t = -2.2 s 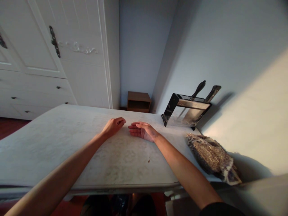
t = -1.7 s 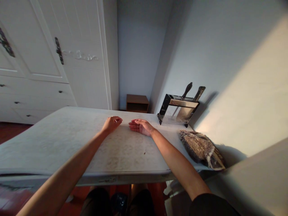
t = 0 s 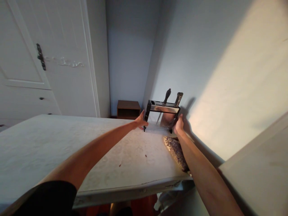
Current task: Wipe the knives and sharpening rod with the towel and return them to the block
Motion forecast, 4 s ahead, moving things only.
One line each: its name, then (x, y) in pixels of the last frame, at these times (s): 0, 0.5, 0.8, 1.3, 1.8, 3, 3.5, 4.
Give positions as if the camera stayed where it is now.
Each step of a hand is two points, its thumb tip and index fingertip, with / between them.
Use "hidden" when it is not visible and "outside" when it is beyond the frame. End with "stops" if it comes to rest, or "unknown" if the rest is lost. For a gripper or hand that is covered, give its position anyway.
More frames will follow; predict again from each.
black and steel knife block: (162, 116) (162, 116) (161, 117) (149, 119) (114, 118) (34, 120) (37, 118) (33, 115)
black-handled cleaver: (173, 110) (173, 110) (172, 110) (160, 112) (124, 111) (38, 110) (40, 107) (35, 103)
left hand: (148, 126)/(144, 110) (148, 125)/(149, 112) (147, 126)/(147, 111) (134, 128)/(133, 111) (93, 129)/(98, 110) outside/(15, 122) (2, 130)/(14, 123) outside

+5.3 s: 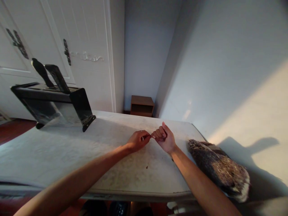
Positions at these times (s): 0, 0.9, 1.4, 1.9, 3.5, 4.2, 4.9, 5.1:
brown patterned towel: (219, 169) (219, 169) (219, 169) (219, 169) (210, 164) (127, 129) (114, 128) (111, 127)
left hand: (150, 137)/(150, 140) (144, 139)/(147, 140) (144, 140)/(146, 143) (144, 143)/(146, 146) (145, 141)/(145, 143) (154, 166)/(152, 165) (152, 162)/(149, 161) (152, 162)/(149, 161)
right hand: (162, 121)/(166, 137) (157, 127)/(151, 138) (157, 129)/(151, 139) (156, 131)/(151, 139) (195, 154)/(199, 143) (126, 120)/(127, 120) unknown

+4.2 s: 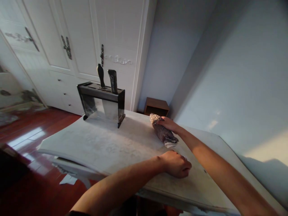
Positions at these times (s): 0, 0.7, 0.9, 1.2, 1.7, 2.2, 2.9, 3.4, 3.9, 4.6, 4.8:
brown patterned towel: (163, 131) (146, 128) (143, 127) (134, 129) stops
left hand: (188, 172)/(184, 171) (185, 168)/(181, 166) (184, 167)/(181, 166) (182, 164)/(179, 163) (177, 150)/(174, 151) (174, 140)/(174, 145) (174, 141)/(174, 145) (178, 137)/(172, 138) (177, 138)/(172, 139) (172, 137)/(170, 138) (175, 137)/(171, 138)

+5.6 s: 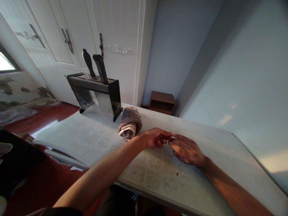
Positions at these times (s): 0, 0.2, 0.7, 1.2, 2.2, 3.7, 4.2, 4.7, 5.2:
brown patterned towel: (130, 123) (130, 123) (130, 123) (130, 123) (130, 123) hidden (163, 128) stops
left hand: (174, 135)/(171, 136) (174, 135)/(171, 138) (174, 142)/(169, 142) (168, 142)/(166, 142) (92, 128)/(91, 130) (87, 121)/(88, 126) (88, 117)/(90, 119) (76, 74)/(75, 77) (109, 80)/(95, 67)
right hand: (174, 148)/(168, 146) (174, 149)/(168, 147) (173, 155)/(167, 153) (171, 156)/(163, 154) (163, 153)/(159, 150) unknown

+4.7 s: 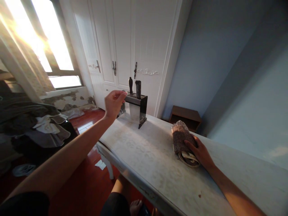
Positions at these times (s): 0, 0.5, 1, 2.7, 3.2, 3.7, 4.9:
black-handled cleaver: (137, 101) (137, 101) (137, 101) hidden (136, 49) (162, 81) (178, 138)
brown patterned towel: (184, 143) (184, 143) (184, 143) (184, 143) (184, 143) (180, 145) (181, 158)
left hand: (127, 93)/(125, 94) (143, 96)/(135, 87) (140, 95)/(135, 89) unknown
right hand: (186, 140)/(188, 134) (186, 140)/(188, 134) (186, 140)/(188, 134) (185, 140)/(187, 134) (185, 140)/(187, 134) (192, 138)/(189, 142) (194, 141)/(191, 142)

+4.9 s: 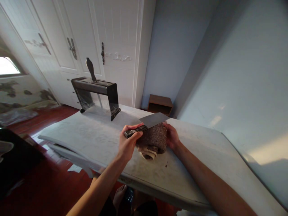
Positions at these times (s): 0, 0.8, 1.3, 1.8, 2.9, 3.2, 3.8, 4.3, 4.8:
black-handled cleaver: (148, 124) (154, 123) (144, 110) (153, 114) (152, 114) (152, 114) (152, 115) (161, 118) (160, 121)
brown patterned towel: (152, 141) (153, 143) (160, 130) (170, 129) (170, 142) (172, 148) (166, 143) (158, 148) (161, 145)
left hand: (143, 132)/(137, 130) (155, 135)/(146, 136) (149, 121)/(143, 125) (151, 128)/(147, 131) (151, 129)/(146, 132) (151, 129)/(145, 132) (151, 131)/(146, 134) (152, 136)/(151, 135) (152, 137)/(150, 137)
right hand: (162, 124)/(160, 125) (160, 125)/(159, 125) (167, 120)/(168, 119) (177, 112)/(180, 114) (177, 121)/(176, 118) (173, 131)/(176, 128) (170, 120)/(171, 118) (155, 129)/(148, 123) (166, 120)/(164, 115)

